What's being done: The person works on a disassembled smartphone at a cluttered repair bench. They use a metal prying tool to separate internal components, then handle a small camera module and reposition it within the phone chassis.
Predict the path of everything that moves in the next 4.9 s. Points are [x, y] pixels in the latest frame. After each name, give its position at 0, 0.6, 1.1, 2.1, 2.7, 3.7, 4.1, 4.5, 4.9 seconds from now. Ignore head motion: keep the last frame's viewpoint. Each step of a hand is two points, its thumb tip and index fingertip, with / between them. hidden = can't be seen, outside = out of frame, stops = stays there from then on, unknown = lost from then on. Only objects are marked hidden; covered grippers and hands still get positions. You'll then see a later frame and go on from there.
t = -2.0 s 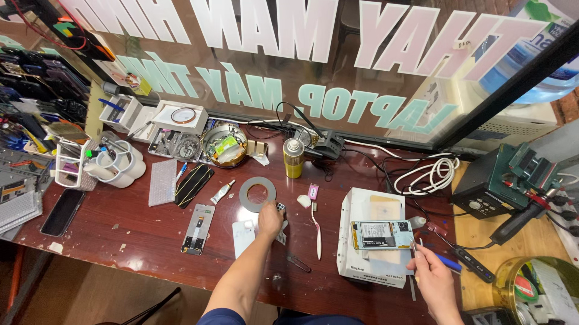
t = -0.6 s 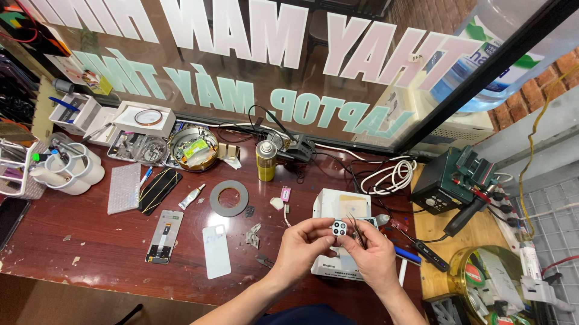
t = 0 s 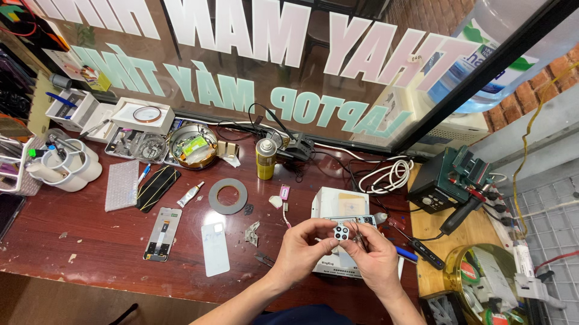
square four-lens camera cover: [341, 233] [335, 230] [334, 231] [334, 241] [320, 257] [244, 203] [253, 205] stops
light blue open phone chassis: [356, 223] [356, 223] [356, 223] [356, 223] [356, 223] [356, 223] [350, 228] [351, 232] [344, 228]
slim precision screwdriver: hidden hidden hidden hidden hidden hidden hidden [387, 239] [364, 241]
thin metal prying tool: [359, 237] [355, 231] [351, 226] [349, 244] [329, 250] [342, 254] [378, 239] [378, 247] [378, 255]
left hand: [336, 240]/[337, 225] [324, 228]/[330, 238] [323, 229]/[334, 241] [326, 238]/[331, 237] [313, 250]/[315, 253] [241, 204]/[241, 195] [255, 206]/[255, 198] [334, 231]/[336, 223] [370, 252]/[367, 242]
right hand: [343, 244]/[346, 226] [343, 234]/[339, 232] [345, 234]/[340, 233] [338, 244]/[338, 246] [324, 253]/[323, 249] [332, 254]/[332, 250] [372, 243]/[366, 243] [389, 247]/[383, 244] [369, 237]/[368, 235]

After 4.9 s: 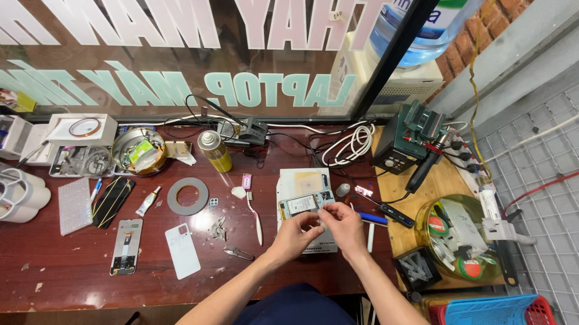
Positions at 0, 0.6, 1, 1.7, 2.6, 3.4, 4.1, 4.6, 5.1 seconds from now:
slim precision screwdriver: [318, 217] [237, 230] [246, 220] [246, 227] stops
thin metal prying tool: [343, 226] [348, 234] [345, 233] [346, 231] [386, 199] [338, 194] hidden hidden hidden
left hand: [322, 227]/[320, 217] [239, 233]/[236, 236] [245, 227]/[242, 228] [307, 221]/[301, 204] [313, 227]/[303, 202] [309, 223]/[313, 210] [315, 241]/[309, 213] [289, 223]/[283, 203] [271, 182]/[270, 192]
right hand: [324, 212]/[324, 209] [355, 226]/[354, 225] [361, 242]/[363, 240] [353, 234]/[354, 229] [377, 200]/[377, 199] [333, 195]/[336, 189] [318, 200]/[318, 190] [320, 194]/[315, 189] [320, 191]/[313, 186]

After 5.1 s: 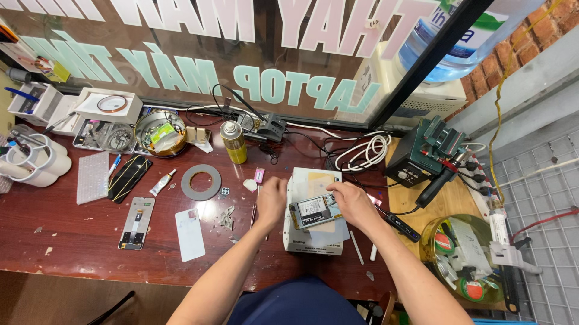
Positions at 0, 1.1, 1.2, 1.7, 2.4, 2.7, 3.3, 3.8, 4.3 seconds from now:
left hand: [284, 180]/[282, 190] [323, 209]/[325, 205] [323, 209]/[326, 205] [322, 216]/[326, 209] stops
right hand: [333, 194]/[327, 189] [344, 199]/[337, 188] [342, 199]/[336, 188] [341, 191]/[339, 180] [332, 188]/[333, 182] [328, 188]/[329, 183] [330, 186]/[319, 181] [326, 186]/[316, 181] [331, 186]/[320, 178]

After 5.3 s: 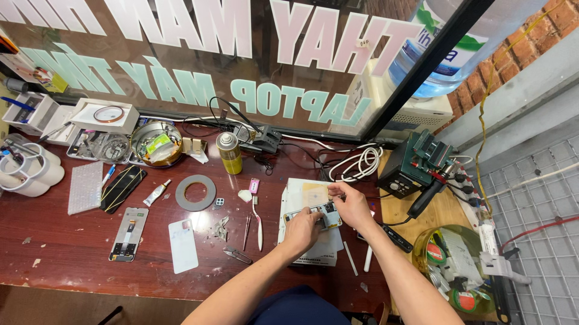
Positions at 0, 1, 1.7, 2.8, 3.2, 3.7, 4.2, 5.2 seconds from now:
right hand: [335, 197]/[330, 186] [326, 202]/[326, 193] [323, 194]/[317, 187] [327, 198]/[318, 188] [332, 199]/[322, 191] [343, 195]/[337, 186] [341, 192]/[337, 186] [333, 187]/[324, 180]

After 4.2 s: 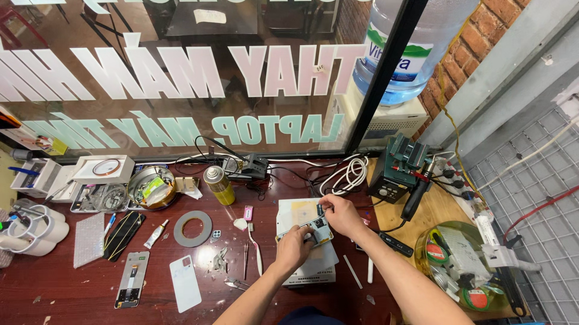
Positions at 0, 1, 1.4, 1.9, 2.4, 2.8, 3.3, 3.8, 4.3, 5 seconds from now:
right hand: [326, 207]/[321, 201] [316, 203]/[307, 198] [314, 208]/[307, 201] [317, 206]/[310, 201] [319, 208]/[310, 202] [320, 211]/[309, 205] [334, 212]/[328, 205] [335, 215]/[330, 206] [329, 215]/[330, 213] [324, 216]/[314, 208]

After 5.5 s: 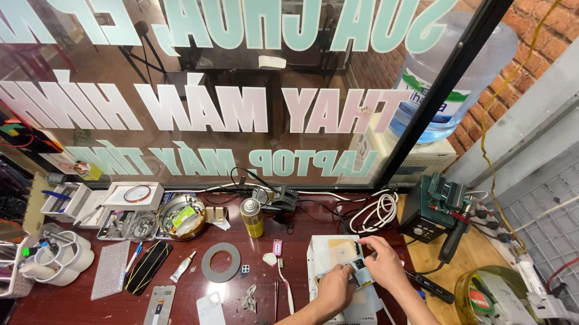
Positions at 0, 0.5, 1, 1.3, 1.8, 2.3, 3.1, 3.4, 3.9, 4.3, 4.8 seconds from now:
right hand: [370, 255]/[363, 244] [372, 255]/[363, 240] [375, 258]/[368, 249] [382, 257]/[376, 248] [387, 269]/[384, 259] [384, 268]/[384, 263] [384, 264]/[372, 253] [384, 262]/[374, 251] [380, 264]/[370, 253] [377, 269]/[369, 259] [379, 269]/[369, 258]

